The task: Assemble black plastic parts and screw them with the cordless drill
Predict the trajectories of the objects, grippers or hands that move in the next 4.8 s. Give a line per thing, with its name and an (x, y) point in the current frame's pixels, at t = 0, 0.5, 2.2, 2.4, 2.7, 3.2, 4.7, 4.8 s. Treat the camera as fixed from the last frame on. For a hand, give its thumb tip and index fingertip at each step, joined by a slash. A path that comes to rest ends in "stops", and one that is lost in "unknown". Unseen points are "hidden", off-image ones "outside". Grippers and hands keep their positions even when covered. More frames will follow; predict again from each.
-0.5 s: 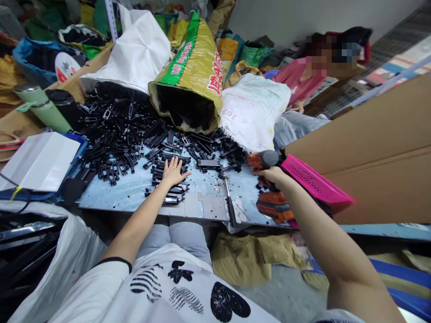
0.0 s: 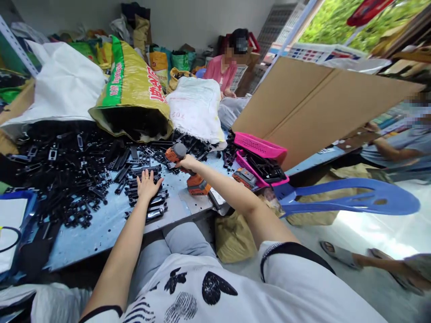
orange and grey cordless drill: (189, 169) (186, 170) (132, 176) (132, 180) (137, 191) (132, 201) (168, 163) (166, 165)
left hand: (162, 178)/(152, 172) (163, 179)/(152, 171) (166, 199)/(151, 189) (166, 199)/(151, 188) (165, 200)/(152, 190) (165, 199)/(153, 190) (148, 179)/(147, 170) (149, 184)/(147, 176)
right hand: (175, 168)/(175, 166) (172, 171)/(174, 166) (137, 182)/(138, 181) (138, 186)/(139, 184) (145, 196)/(147, 194) (138, 209)/(139, 204) (165, 172)/(165, 169) (165, 174)/(165, 170)

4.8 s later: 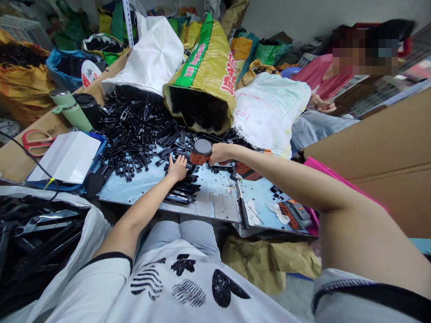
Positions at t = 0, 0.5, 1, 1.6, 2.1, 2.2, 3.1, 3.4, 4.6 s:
orange and grey cordless drill: (221, 159) (217, 167) (230, 180) (247, 198) (267, 181) (266, 181) (263, 185) stops
bunch of long black plastic parts: (182, 182) (182, 182) (182, 182) (182, 182) (182, 182) (182, 182) (182, 182) (182, 182) (13, 262)
left hand: (188, 170)/(188, 162) (192, 197)/(188, 182) (189, 202)/(189, 185) (191, 202)/(191, 187) (196, 200)/(194, 196) (193, 200)/(191, 194) (183, 208)/(182, 212) (178, 199)/(180, 203) outside
right hand: (212, 167)/(213, 163) (213, 177)/(213, 174) unknown

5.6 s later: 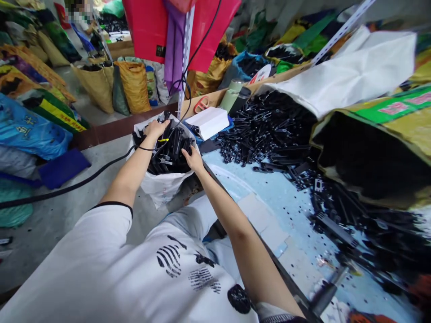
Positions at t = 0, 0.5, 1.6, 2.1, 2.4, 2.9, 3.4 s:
white sack of long black parts: (165, 161) (167, 157) (164, 159) (163, 159) (163, 159) (159, 146) (163, 151)
left hand: (169, 120)/(157, 124) (151, 118)/(147, 115) (148, 115)/(145, 119) unknown
right hand: (182, 149)/(189, 145) (191, 160)/(199, 158) (175, 173)/(173, 175) unknown

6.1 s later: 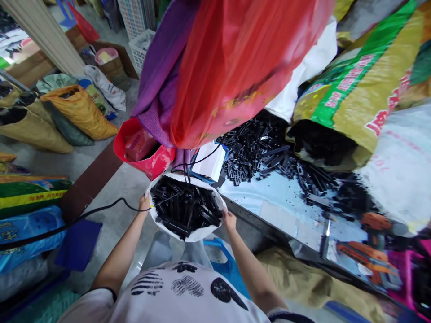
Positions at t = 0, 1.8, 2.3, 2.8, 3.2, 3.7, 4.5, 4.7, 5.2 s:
white sack of long black parts: (185, 208) (175, 196) (167, 198) (162, 193) (155, 186) (155, 186) hidden hidden hidden
right hand: (225, 208)/(223, 213) (210, 184)/(210, 186) (184, 253)/(184, 245) (194, 252)/(194, 239) (244, 248)/(247, 243) (415, 257)/outside outside outside outside

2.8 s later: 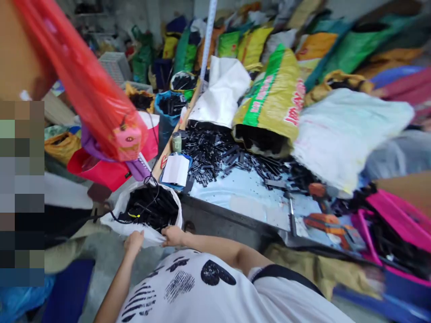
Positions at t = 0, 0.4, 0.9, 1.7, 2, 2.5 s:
white sack of long black parts: (147, 210) (139, 204) (139, 204) hidden hidden hidden
left hand: (146, 229)/(144, 240) (211, 231)/(202, 236) (313, 214)/(304, 214) (340, 174)/(336, 170) (336, 175)/(332, 172) (336, 173)/(333, 171)
right hand: (163, 247)/(164, 237) (204, 233)/(207, 230) (333, 209)/(353, 208) (358, 204)/(361, 206) (366, 201)/(369, 206) (422, 214)/(425, 220)

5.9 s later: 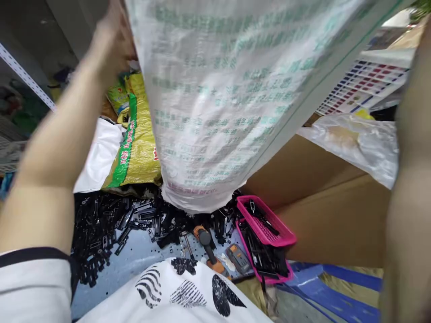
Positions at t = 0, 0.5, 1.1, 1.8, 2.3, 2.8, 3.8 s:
white woven sack with green print: hidden (210, 129) (209, 174) (206, 170) stops
yellow and green woven sack: (136, 139) (136, 139) (136, 139) (136, 139) (136, 139) (140, 144) (145, 141)

